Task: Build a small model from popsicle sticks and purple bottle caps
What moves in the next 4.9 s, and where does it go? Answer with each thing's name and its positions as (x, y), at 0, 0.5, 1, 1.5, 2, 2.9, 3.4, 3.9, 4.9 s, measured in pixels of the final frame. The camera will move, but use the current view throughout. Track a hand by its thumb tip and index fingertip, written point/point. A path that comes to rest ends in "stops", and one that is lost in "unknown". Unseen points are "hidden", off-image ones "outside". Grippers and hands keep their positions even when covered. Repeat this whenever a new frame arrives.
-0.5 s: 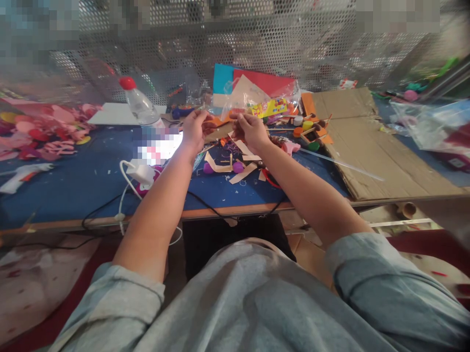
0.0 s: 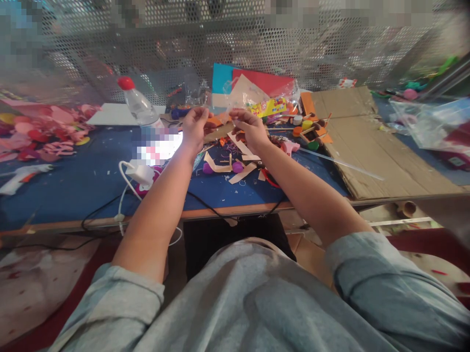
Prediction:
left hand: (211, 104)/(206, 113) (217, 115)/(211, 115) (213, 109)/(212, 109) (219, 126)/(215, 101) (222, 131)/(223, 106) (221, 121)/(224, 113) (218, 114)/(215, 119) (219, 116)/(215, 120) (215, 111)/(214, 118)
right hand: (230, 121)/(231, 115) (228, 139)/(218, 118) (228, 141)/(217, 119) (226, 144)/(215, 121) (227, 145)/(215, 125) (227, 143)/(217, 121) stops

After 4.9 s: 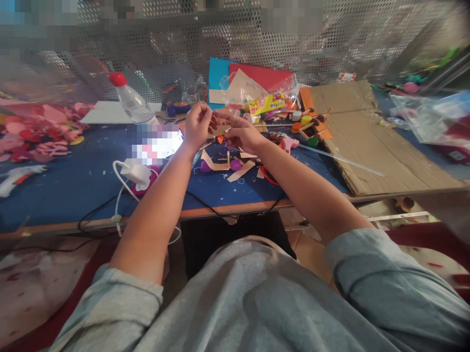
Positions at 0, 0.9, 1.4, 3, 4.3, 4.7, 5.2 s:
right hand: (224, 137)/(215, 115) (216, 132)/(219, 123) (219, 129)/(220, 114) (219, 136)/(218, 123) (220, 134)/(224, 121) (219, 132)/(225, 120) (224, 125)/(227, 117)

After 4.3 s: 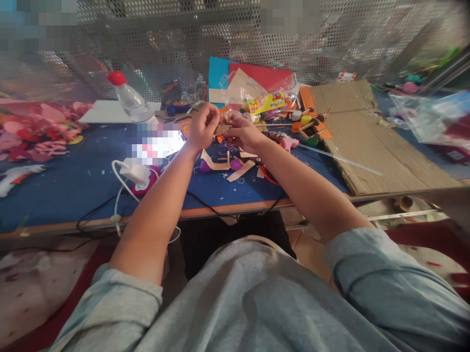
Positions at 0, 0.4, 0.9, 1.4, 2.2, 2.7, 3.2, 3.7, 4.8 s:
right hand: (219, 133)/(224, 120) (219, 132)/(225, 120) (224, 124)/(227, 117) (224, 121)/(224, 110) (222, 127)/(219, 115) (225, 124)/(222, 114) (226, 121)/(228, 115) (227, 113)/(232, 112) (220, 131)/(220, 114)

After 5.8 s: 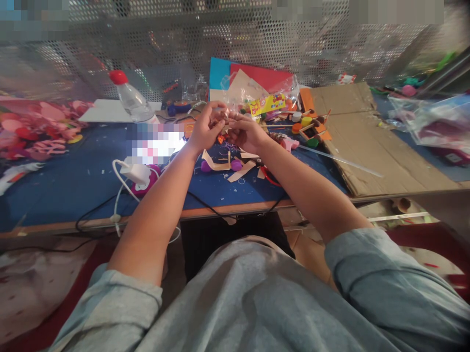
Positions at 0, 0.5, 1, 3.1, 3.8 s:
left hand: (226, 122)/(225, 107) (226, 123)/(224, 95) (214, 110)/(218, 109) (207, 105)/(222, 107) unknown
right hand: (227, 126)/(225, 115) (226, 122)/(231, 118) (223, 128)/(225, 122) (226, 128)/(228, 120) (235, 97)/(238, 117)

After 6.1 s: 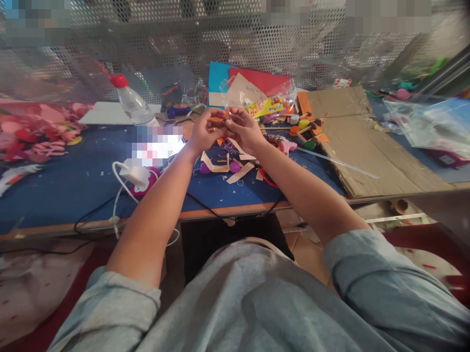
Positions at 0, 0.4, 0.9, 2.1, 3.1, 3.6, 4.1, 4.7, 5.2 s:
right hand: (222, 118)/(234, 112) (219, 122)/(230, 113) (218, 136)/(218, 116) (236, 109)/(231, 117) (222, 127)/(219, 117) (221, 132)/(217, 115) (219, 133)/(222, 128) (219, 133)/(218, 123) (221, 132)/(219, 119)

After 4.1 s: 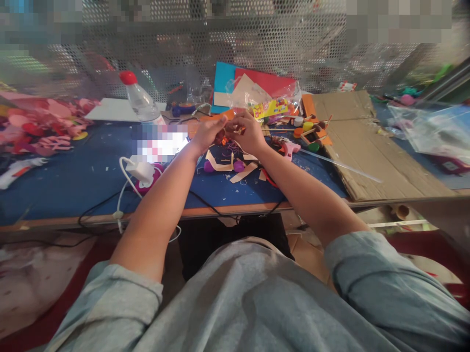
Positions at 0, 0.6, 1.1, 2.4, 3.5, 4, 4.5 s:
right hand: (223, 132)/(226, 128) (223, 132)/(222, 122) (225, 131)/(224, 118) (225, 133)/(222, 119) (223, 135)/(224, 113) (223, 133)/(222, 122) (225, 130)/(222, 124)

